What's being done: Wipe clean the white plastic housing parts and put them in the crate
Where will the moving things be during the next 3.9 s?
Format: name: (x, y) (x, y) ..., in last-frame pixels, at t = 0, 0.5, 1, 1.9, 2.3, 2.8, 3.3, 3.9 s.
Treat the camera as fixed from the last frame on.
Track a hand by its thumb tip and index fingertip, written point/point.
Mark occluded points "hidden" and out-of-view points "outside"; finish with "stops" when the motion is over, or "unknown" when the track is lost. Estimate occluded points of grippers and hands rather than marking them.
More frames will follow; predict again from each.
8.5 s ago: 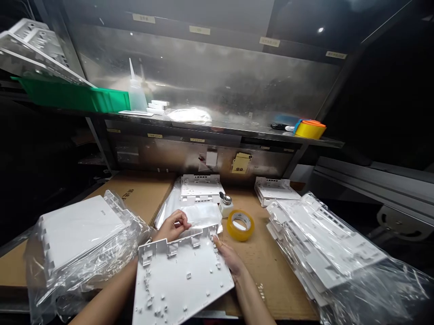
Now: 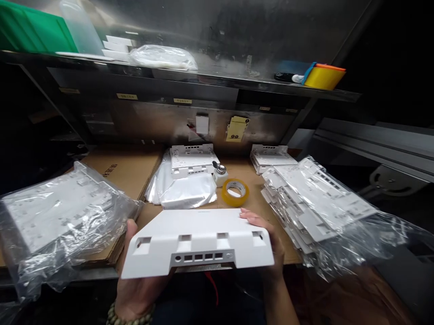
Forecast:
white plastic router housing: (200, 241) (190, 245) (199, 235) (180, 231) (191, 226) (192, 229) (198, 224) (201, 232)
small white sponge: (235, 192) (235, 192) (235, 192) (210, 200) (227, 205) (247, 210) (265, 216) (257, 215)
left hand: (127, 221)/(172, 216) (148, 223)/(173, 218) (145, 219)/(173, 211) (155, 222)/(168, 205) (164, 221)/(182, 200) (167, 223)/(187, 202) (127, 220)/(167, 209) (130, 227)/(172, 221)
right hand: (248, 238)/(249, 223) (245, 233)/(245, 218) (245, 228)/(244, 210) (214, 205)/(211, 196) (171, 272)/(156, 263) (170, 290)/(155, 284) (271, 208)/(261, 206) (257, 215)/(247, 212)

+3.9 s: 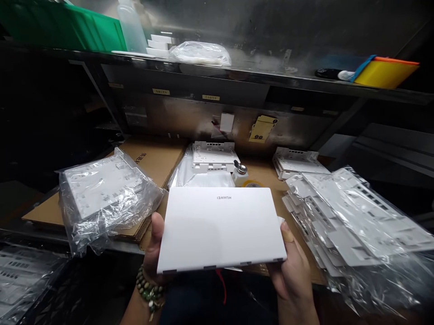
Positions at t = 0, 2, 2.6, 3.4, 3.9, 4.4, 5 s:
white plastic router housing: (220, 228) (208, 250) (214, 239) (210, 233) (209, 213) (204, 208) (206, 212)
small white sponge: (281, 222) (291, 234) (297, 237) (286, 222) (244, 166) (242, 166) (226, 187)
right hand: (281, 222)/(268, 218) (293, 235)/(274, 227) (300, 238)/(294, 228) (284, 219)/(280, 212) (244, 165)/(244, 166) (246, 166)/(243, 166) (219, 211)/(215, 209)

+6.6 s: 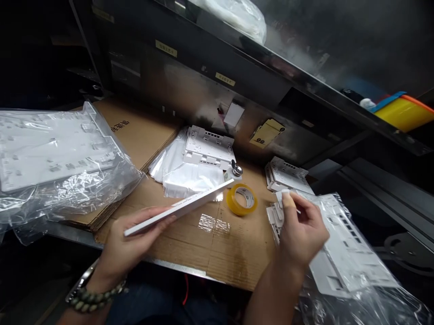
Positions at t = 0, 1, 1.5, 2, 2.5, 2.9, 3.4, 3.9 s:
white plastic router housing: (180, 207) (216, 252) (204, 236) (198, 234) (195, 224) (172, 218) (162, 222) (167, 253)
small white sponge: (285, 197) (282, 259) (234, 267) (173, 277) (149, 275) (259, 243) (239, 238) (252, 216)
left hand: (174, 224)/(174, 212) (170, 200)/(202, 210) (183, 202)/(217, 201) (180, 203)/(203, 189) (168, 198)/(189, 187) (122, 191)/(156, 177) (117, 193)/(141, 184) (128, 211)/(148, 195)
right hand: (287, 194)/(289, 193) (300, 261)/(284, 254) (174, 310)/(165, 299) (171, 304)/(160, 299) (164, 305)/(158, 294) (265, 261)/(265, 252) (255, 256)/(251, 247) (266, 230)/(263, 220)

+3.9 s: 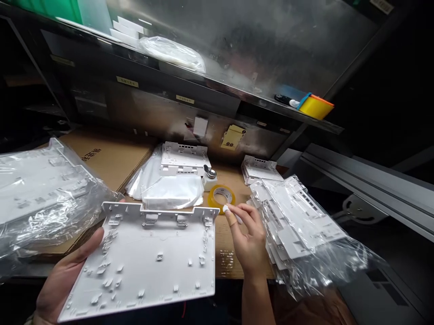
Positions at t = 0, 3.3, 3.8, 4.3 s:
white plastic router housing: (149, 260) outside (93, 315) (203, 276)
small white sponge: (226, 209) (220, 198) stops
left hand: (103, 228)/(124, 212) outside unknown

